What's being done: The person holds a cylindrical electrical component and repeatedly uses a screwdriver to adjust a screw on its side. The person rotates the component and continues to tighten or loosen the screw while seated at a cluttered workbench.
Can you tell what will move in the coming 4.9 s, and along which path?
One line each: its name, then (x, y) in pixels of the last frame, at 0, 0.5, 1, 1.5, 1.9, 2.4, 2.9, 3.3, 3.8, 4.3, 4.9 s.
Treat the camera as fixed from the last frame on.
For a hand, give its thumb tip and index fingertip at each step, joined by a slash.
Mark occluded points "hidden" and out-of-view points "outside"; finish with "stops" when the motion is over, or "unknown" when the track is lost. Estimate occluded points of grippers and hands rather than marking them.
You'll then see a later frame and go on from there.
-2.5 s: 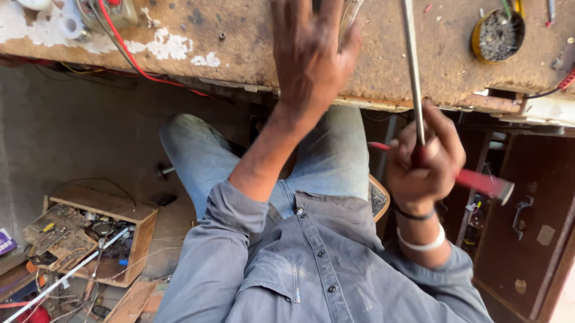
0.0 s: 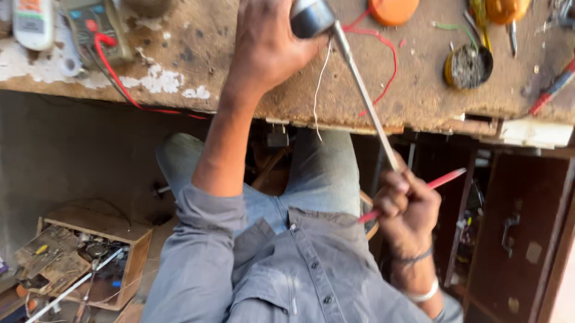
black cylindrical motor with silver band and wires: (307, 16) (251, 18) (236, 20) (254, 29) (265, 45) (269, 43) (271, 38) (273, 40) (272, 42) (270, 44) (270, 39)
T-handle socket wrench with red handle: (372, 117) (428, 92) (372, 23) stops
left hand: (325, 35)/outside (212, 30)/outside outside (25, 149)/(19, 141) (302, 75)/(220, 21) (296, 77)/(243, 47) (293, 70)/(244, 45) (306, 74)/(238, 36) stops
right hand: (410, 169)/(394, 153) (455, 161)/(441, 154) (377, 120)/(389, 40) outside/(294, 1) (316, 52)/(323, 46) (317, 42)/(321, 78) (317, 45)/(326, 52) (312, 59)/(321, 62) (314, 69)/(340, 76) (306, 70)/(325, 79) (314, 61)/(326, 79)

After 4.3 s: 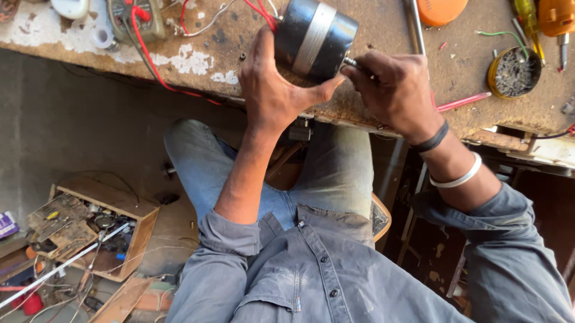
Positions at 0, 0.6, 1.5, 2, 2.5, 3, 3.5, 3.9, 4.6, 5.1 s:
black cylindrical motor with silver band and wires: (314, 39) (316, 34) (319, 35) (321, 38) (320, 43) (325, 41) stops
left hand: (341, 74)/(285, 25) (344, 74)/(287, 28) (346, 74)/(287, 34) (346, 74)/(283, 30) (349, 81)/(288, 33) (351, 80)/(290, 35) (350, 82)/(290, 36) (350, 83)/(288, 27) (347, 78)/(294, 33) (346, 74)/(290, 24)
right hand: (346, 69)/(363, 80) (354, 61)/(362, 80) (364, 67)/(376, 61) (364, 63)/(368, 77) (357, 63)/(365, 70) (367, 72)/(373, 71) (362, 72)/(369, 70) (361, 72)/(369, 68) (357, 65)/(363, 63) (357, 62)/(361, 63)

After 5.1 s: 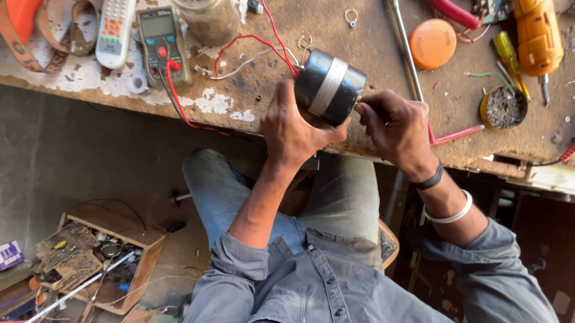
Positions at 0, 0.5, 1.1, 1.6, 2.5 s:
black cylindrical motor with silver band and wires: (329, 86) (327, 82) (333, 68) (354, 77) (331, 40)
T-handle socket wrench with red handle: (411, 67) (411, 67) (412, 71) (430, 70) (413, 132)
left hand: (348, 114)/(298, 72) (353, 117)/(301, 77) (335, 101)/(304, 88) (348, 106)/(366, 35) (346, 65)/(328, 34)
right hand: (358, 103)/(361, 104) (371, 106)/(368, 113) (408, 116)/(425, 96) (439, 114)/(440, 97) (440, 189)/(440, 170)

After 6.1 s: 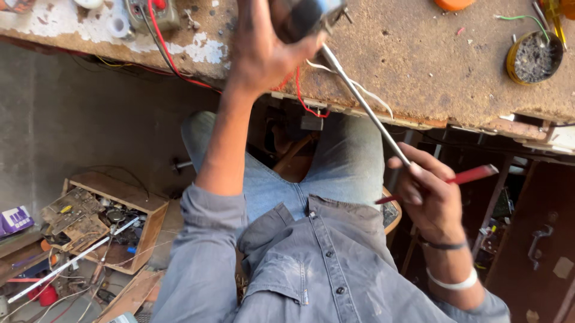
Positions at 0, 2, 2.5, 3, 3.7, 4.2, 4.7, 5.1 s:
black cylindrical motor with silver band and wires: (305, 13) hidden outside outside (349, 6) (342, 13) (335, 11) (190, 163)
T-handle socket wrench with red handle: (370, 115) (419, 94) (410, 81) (434, 71) outside stops
right hand: (418, 169)/(402, 148) (451, 160)/(452, 139) (436, 144)/(441, 124) (466, 135)/(472, 118) (393, 20)/outside (395, 2)/(390, 48) (381, 18)/(383, 5) (235, 195)/(244, 143)

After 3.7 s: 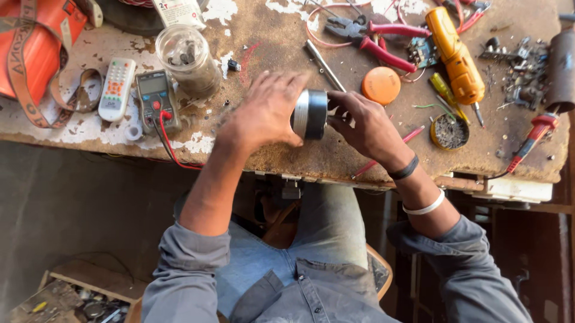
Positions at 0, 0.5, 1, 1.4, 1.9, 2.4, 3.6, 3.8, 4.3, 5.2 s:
black cylindrical motor with silver band and wires: (301, 114) (298, 117) (292, 117) (183, 235) (214, 225) (247, 221) (233, 224) (230, 224) (226, 228) (285, 169)
left hand: (300, 143)/(311, 71) (295, 139)/(310, 88) (298, 136)/(291, 83) (196, 246)/(190, 215) (193, 239)/(193, 241) (190, 243)/(186, 243) (221, 248)/(213, 249) (215, 239)/(215, 254) (207, 252)/(206, 249) (271, 194)/(260, 186)
right hand: (332, 121)/(329, 96) (333, 109)/(336, 136) (323, 120)/(323, 113) (221, 259)/(229, 213) (221, 244)/(216, 213) (247, 230)/(242, 215) (241, 207)/(230, 210) (235, 209)/(222, 211) (233, 210)/(219, 211) (296, 156)/(289, 141)

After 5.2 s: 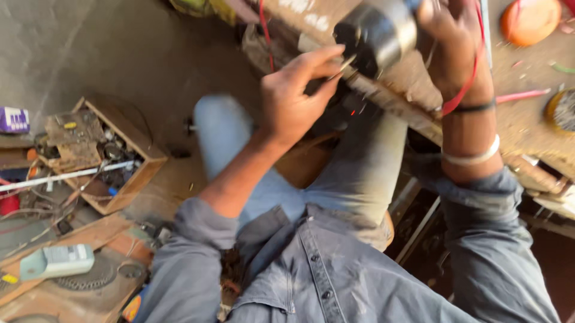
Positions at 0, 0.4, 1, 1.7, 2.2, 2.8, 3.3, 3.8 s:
black cylindrical motor with silver band and wires: (377, 34) outside outside outside outside outside outside outside
left hand: (336, 72)/(332, 45) (364, 40)/(352, 13) (417, 3)/outside (454, 40)/outside (456, 38)/outside (451, 37)/outside (452, 40)/outside (446, 42)/outside
right hand: (411, 9)/outside outside (445, 33)/(454, 30) (489, 19)/(468, 48) (471, 25)/(486, 27) (464, 27)/(481, 26) (475, 25)/(472, 52) (453, 40)/(485, 12)

